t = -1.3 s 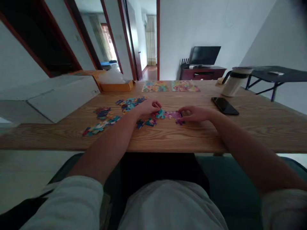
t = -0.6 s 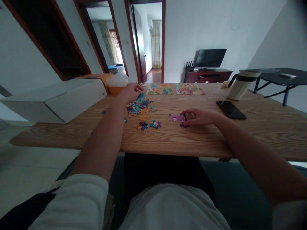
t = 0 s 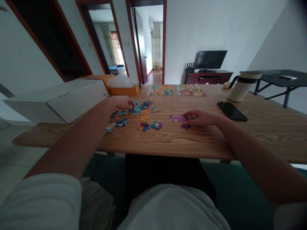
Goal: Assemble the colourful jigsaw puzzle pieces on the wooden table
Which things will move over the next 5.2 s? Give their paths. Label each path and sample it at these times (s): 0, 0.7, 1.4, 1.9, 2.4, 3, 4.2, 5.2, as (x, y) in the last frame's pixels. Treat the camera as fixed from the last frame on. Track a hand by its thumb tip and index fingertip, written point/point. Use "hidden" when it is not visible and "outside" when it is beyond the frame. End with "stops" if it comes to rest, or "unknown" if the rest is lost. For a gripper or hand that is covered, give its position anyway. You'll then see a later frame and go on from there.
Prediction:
right hand: (185, 123)/(182, 118) (185, 129)/(181, 115) (187, 129)/(180, 115) stops

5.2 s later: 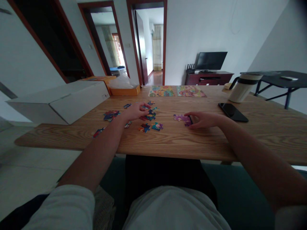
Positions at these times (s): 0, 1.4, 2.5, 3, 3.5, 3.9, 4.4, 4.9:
pink and teal jigsaw piece: hidden (149, 106) (180, 121) stops
teal, white and purple jigsaw piece: (157, 127) (157, 127) (157, 127) (157, 127) (157, 127) (158, 126) (160, 124) (165, 124)
left hand: (150, 114)/(150, 109) (151, 109)/(152, 106) (182, 126)/(185, 119) (181, 126)/(185, 126) (169, 114)/(170, 112) (156, 128)/(159, 119) (160, 128)/(162, 122) (169, 118)/(168, 117)

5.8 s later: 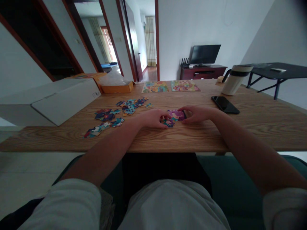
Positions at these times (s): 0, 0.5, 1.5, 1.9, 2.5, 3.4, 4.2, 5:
teal, white and purple jigsaw piece: (168, 121) (157, 100) (139, 128) (139, 128) (139, 128) (139, 128) (139, 128) hidden
dark blue jigsaw piece: hidden hidden hidden hidden hidden (152, 103) (162, 116) (162, 114)
left hand: (167, 127)/(171, 119) (156, 106)/(156, 97) (120, 118)/(118, 114) (119, 114)/(117, 113) (127, 110)/(124, 104) (155, 109)/(152, 110) (161, 115)/(159, 113) (164, 119)/(165, 112)

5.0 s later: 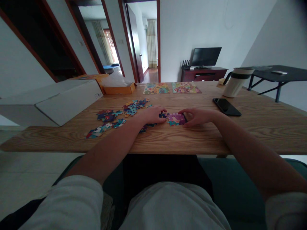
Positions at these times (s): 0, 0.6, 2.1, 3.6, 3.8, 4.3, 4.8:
dark blue jigsaw piece: (163, 116) (164, 116) (163, 116) (167, 111) (167, 110) (167, 110) (168, 108)
left hand: (166, 120)/(167, 113) (168, 118)/(168, 116) (167, 119)/(169, 116) (164, 112)/(171, 111) (165, 112)/(170, 111) (164, 113)/(170, 110) (165, 109)/(171, 101)

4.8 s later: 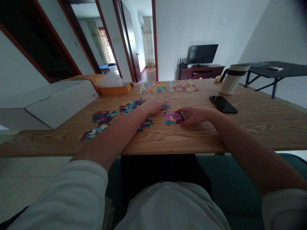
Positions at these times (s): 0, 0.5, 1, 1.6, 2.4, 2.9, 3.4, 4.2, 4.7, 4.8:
left hand: (162, 108)/(168, 101) (163, 111)/(169, 110) (164, 113)/(172, 113) (162, 112)/(169, 112) (135, 107)/(137, 103) (129, 106)/(131, 100) unknown
right hand: (180, 126)/(174, 114) (180, 126)/(174, 113) (181, 126)/(174, 114) (181, 126)/(174, 113) (181, 119)/(177, 111) (182, 118)/(177, 111) (183, 115)/(180, 110) (183, 116)/(179, 111) stops

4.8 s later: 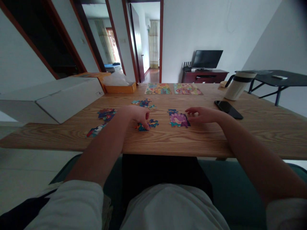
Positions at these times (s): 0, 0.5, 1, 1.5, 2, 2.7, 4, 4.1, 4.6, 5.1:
teal, white and purple jigsaw piece: (144, 128) (160, 125) (173, 128) (169, 127) (165, 124) (180, 130) (187, 131) (187, 132) (188, 131) (180, 118)
left hand: (148, 130)/(146, 122) (162, 126)/(161, 124) (172, 136)/(176, 125) (167, 131)/(172, 124) (165, 130)/(168, 122) (180, 135)/(179, 130) (188, 135)/(185, 130) (188, 135)/(185, 129) (188, 136)/(185, 126) (180, 121)/(179, 116)
right hand: (187, 120)/(183, 113) (185, 127)/(180, 115) (185, 127)/(180, 115) (185, 126)/(180, 117) (185, 126)/(181, 116) (186, 124)/(180, 116) (187, 125)/(181, 115) stops

